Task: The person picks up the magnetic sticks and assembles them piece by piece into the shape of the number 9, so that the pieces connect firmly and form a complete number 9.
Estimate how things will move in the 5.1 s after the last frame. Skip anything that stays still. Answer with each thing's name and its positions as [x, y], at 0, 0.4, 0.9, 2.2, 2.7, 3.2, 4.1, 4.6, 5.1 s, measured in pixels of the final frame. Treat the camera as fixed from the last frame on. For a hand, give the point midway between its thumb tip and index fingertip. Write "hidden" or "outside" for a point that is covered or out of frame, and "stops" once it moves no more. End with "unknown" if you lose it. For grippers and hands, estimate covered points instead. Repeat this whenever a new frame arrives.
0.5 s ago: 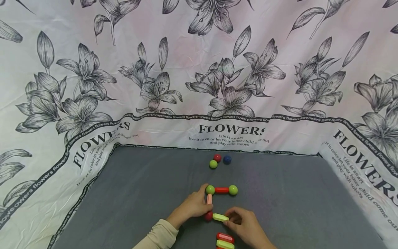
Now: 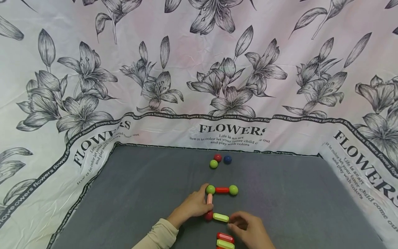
red magnetic stick: [225, 238] [224, 237] [222, 237] [229, 235] [229, 233] [234, 226] [240, 206] [240, 205] [240, 202]
pink magnetic stick: [210, 201] [210, 201] [210, 201] [210, 201] [210, 204] [211, 207] stops
left hand: [213, 194] [213, 194] [213, 193] [217, 183] [220, 186] [220, 189] [220, 192] stops
right hand: [231, 221] [229, 228] [228, 231] [232, 233] [233, 234] [236, 227] [243, 205] stops

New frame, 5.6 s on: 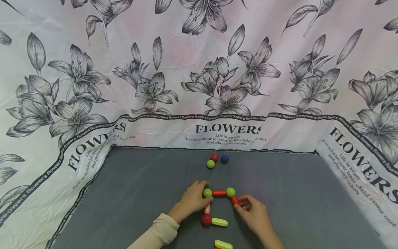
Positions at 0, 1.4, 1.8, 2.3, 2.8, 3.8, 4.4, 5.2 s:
blue magnetic ball: [225, 159] [225, 159] [225, 159] [225, 159] [225, 159] [225, 158] [228, 162] [242, 184]
right hand: [239, 202] [231, 206] [231, 205] [236, 186] [235, 162] [223, 157] [227, 160] [241, 180]

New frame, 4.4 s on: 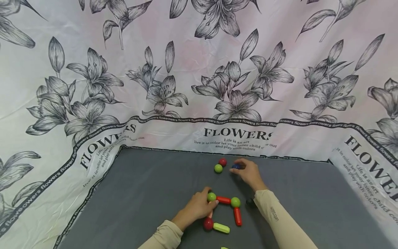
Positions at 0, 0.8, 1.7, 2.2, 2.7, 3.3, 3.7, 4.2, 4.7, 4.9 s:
blue magnetic ball: [237, 167] [251, 190] [245, 224] [242, 228] [241, 229] [241, 229] [240, 229] stops
left hand: [217, 194] [216, 195] [217, 197] [221, 201] [234, 221] [232, 230] [234, 227] stops
right hand: [236, 165] [249, 187] [243, 219] [241, 223] [240, 225] [240, 224] stops

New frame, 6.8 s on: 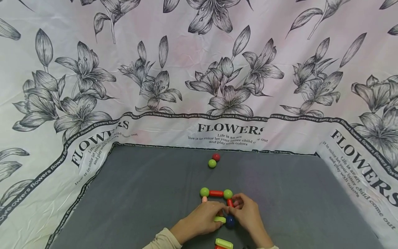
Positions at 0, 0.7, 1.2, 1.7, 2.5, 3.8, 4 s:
left hand: [228, 217] [227, 218] [228, 219] [212, 190] [210, 196] [211, 193] [215, 196]
right hand: [233, 203] [232, 202] [232, 203] [231, 204] [230, 204] [238, 205] [236, 212]

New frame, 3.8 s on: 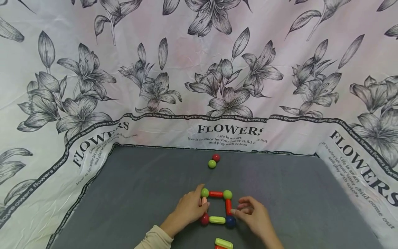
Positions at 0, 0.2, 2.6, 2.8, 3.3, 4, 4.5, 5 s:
red magnetic stick: [229, 207] [229, 207] [229, 207] [227, 206] [225, 192] [222, 184] stops
blue magnetic ball: [231, 221] [231, 221] [230, 221] [229, 219] [227, 204] [224, 195] stops
yellow-green magnetic stick: [224, 243] [224, 243] [224, 242] [224, 239] [232, 223] [232, 204] [226, 205] [224, 207]
green magnetic ball: [205, 193] [205, 193] [204, 193] [203, 191] [201, 182] [198, 177] stops
green magnetic ball: [228, 194] [228, 194] [227, 195] [226, 192] [222, 181] [218, 175] stops
red magnetic stick: [216, 194] [216, 194] [216, 194] [215, 193] [211, 182] [208, 176] stops
pink magnetic stick: [204, 203] [204, 203] [204, 200] [203, 198] [201, 188] [199, 182] stops
yellow-green magnetic stick: [217, 220] [217, 220] [219, 219] [218, 217] [218, 203] [215, 196] stops
left hand: [211, 194] [215, 196] [225, 219] [224, 217] [223, 203] [221, 195] stops
right hand: [237, 205] [236, 212] [229, 242] [229, 240] [236, 225] [237, 205] [229, 208] [226, 210]

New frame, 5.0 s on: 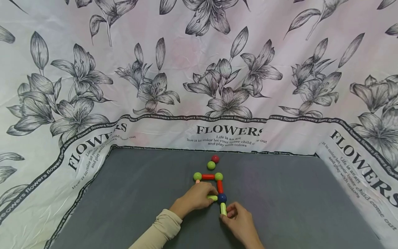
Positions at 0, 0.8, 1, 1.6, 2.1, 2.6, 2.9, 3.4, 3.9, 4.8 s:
red magnetic ball: [215, 159] [215, 159] [215, 159] [216, 159] [215, 159] [219, 155] [227, 156] [234, 190] [235, 217] [229, 223]
left hand: [219, 197] [219, 197] [219, 197] [218, 197] [218, 197] [218, 197] [218, 196] [223, 197] [227, 201] [227, 204]
right hand: [226, 212] [231, 164] [226, 157] [220, 157] [218, 156] [221, 154] [228, 154] [236, 187] [236, 213] [230, 220]

